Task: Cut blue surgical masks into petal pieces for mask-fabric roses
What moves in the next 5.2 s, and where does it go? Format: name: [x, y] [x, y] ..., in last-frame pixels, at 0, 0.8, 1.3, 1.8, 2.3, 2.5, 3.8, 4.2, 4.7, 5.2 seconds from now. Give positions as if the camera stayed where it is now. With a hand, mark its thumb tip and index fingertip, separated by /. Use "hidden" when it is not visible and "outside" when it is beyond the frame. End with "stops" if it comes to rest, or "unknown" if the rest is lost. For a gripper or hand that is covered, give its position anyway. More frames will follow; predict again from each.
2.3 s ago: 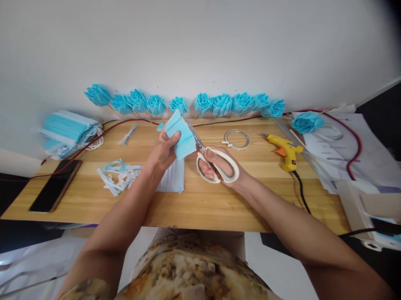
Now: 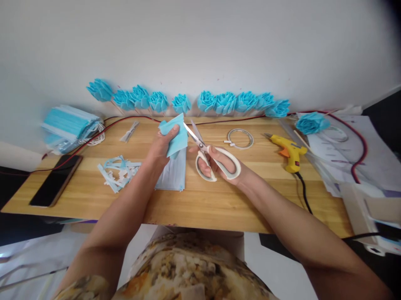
white-handled scissors: [206, 152] [251, 170] [245, 171] stops
blue mask fabric piece: [175, 136] [182, 138] [208, 155] [219, 166] [220, 173] [220, 173] [220, 173] [198, 161] [205, 138] [197, 145]
white mask fabric piece: hidden hidden [194, 172] [194, 150] [201, 143] [202, 141] [204, 143] [201, 137] [199, 153] [201, 160]
left hand: [180, 124]/[178, 126] [178, 124]/[178, 127] [207, 151]/[203, 151] [196, 139]/[194, 134] [192, 144]/[189, 127] [188, 145]/[186, 126] [199, 169]/[198, 144] [199, 165]/[199, 158] [197, 141]/[200, 125] [199, 142]/[194, 120]
right hand: [210, 144]/[193, 153] [256, 174]/[250, 163] [216, 139]/[214, 123] [227, 146]/[225, 135] [208, 137]/[208, 121] [212, 136]/[211, 120] [215, 160]/[213, 162] [209, 151]/[208, 141] [219, 130]/[210, 125] [209, 140]/[207, 140]

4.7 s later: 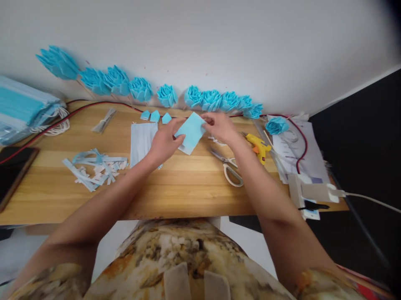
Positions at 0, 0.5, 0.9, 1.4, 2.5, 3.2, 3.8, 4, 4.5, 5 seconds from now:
white-handled scissors: [227, 165] [227, 165] [227, 165] [227, 165] [227, 165] [233, 170] [244, 148] [218, 151] [212, 158] [212, 158]
blue mask fabric piece: [190, 133] [183, 140] [184, 145] [188, 152] [190, 174] [185, 165] [185, 165] [183, 162] [177, 163] [172, 164]
white mask fabric piece: [184, 148] [185, 154] [186, 159] [187, 165] [183, 161] stops
coil of silver wire: [223, 135] [223, 135] [223, 135] [223, 135] hidden [223, 135] [242, 152] [242, 152] [239, 153] [238, 152]
left hand: [183, 137]/[186, 120] [185, 137]/[180, 114] [191, 139]/[187, 141] [178, 169]/[176, 173] [182, 165]/[188, 150] [218, 140]/[219, 139] [207, 152]/[206, 146] [179, 156]/[180, 151] [183, 167]/[187, 161] [175, 185]/[179, 178]
right hand: [204, 126]/[196, 119] [194, 135]/[192, 136] [190, 135]/[188, 130] [187, 141]/[191, 143] [208, 139]/[203, 131] [239, 184]/[238, 171] [233, 162]/[238, 151] [215, 165]/[216, 156] [235, 160]/[230, 158] [198, 144]/[194, 138]

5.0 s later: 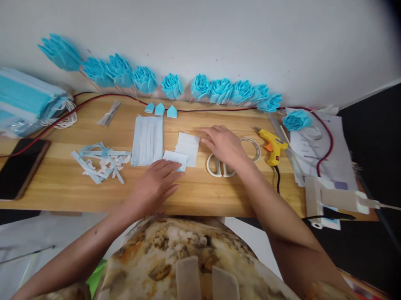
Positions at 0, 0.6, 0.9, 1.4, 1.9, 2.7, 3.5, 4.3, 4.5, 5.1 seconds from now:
blue mask fabric piece: [175, 160] [184, 141] [188, 141] [188, 139] [189, 141] [189, 140] [189, 140] [190, 145] [191, 149] [188, 150]
left hand: [178, 182]/[182, 175] [178, 146]/[176, 146] [187, 134]/[184, 136] [175, 133]/[172, 134] [172, 128]/[167, 135] [171, 130]/[165, 135] [171, 130]/[166, 135] [163, 125]/[161, 123] [157, 124]/[153, 118] [138, 136]/[141, 131]
right hand: [205, 140]/[201, 133] [198, 133]/[190, 133] [201, 134]/[198, 135] [201, 134]/[200, 140] [211, 128]/[209, 140] [211, 129]/[205, 137] [213, 128]/[208, 137] [201, 135]/[198, 134] [199, 139]/[198, 139] [198, 139]/[196, 132]

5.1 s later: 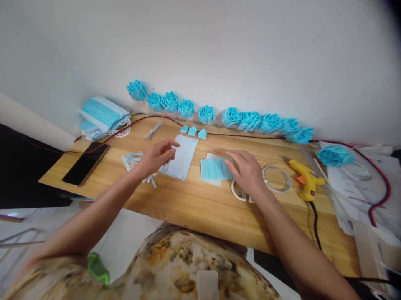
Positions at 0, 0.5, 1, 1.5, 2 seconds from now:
blue fabric rose: [155, 102] [155, 102] [155, 102] [156, 100] [152, 89]
left hand: [177, 151]/[179, 147] [159, 144]/[162, 145] [163, 116]/[160, 119] [161, 113]/[157, 117] [157, 104]/[156, 109]
right hand: [225, 160]/[224, 154] [223, 162]/[219, 159] [223, 164]/[217, 164] [222, 165]/[217, 166] [220, 168]/[214, 168]

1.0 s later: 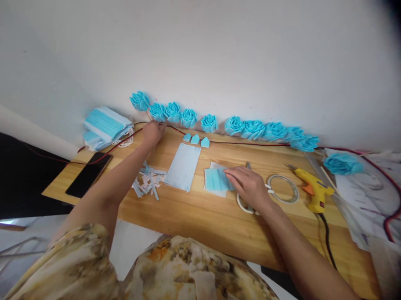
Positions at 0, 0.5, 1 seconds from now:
blue fabric rose: [158, 112] [158, 110] [154, 100]
left hand: [165, 125]/[162, 128] [163, 121]/[159, 125] [159, 113]/[158, 118]

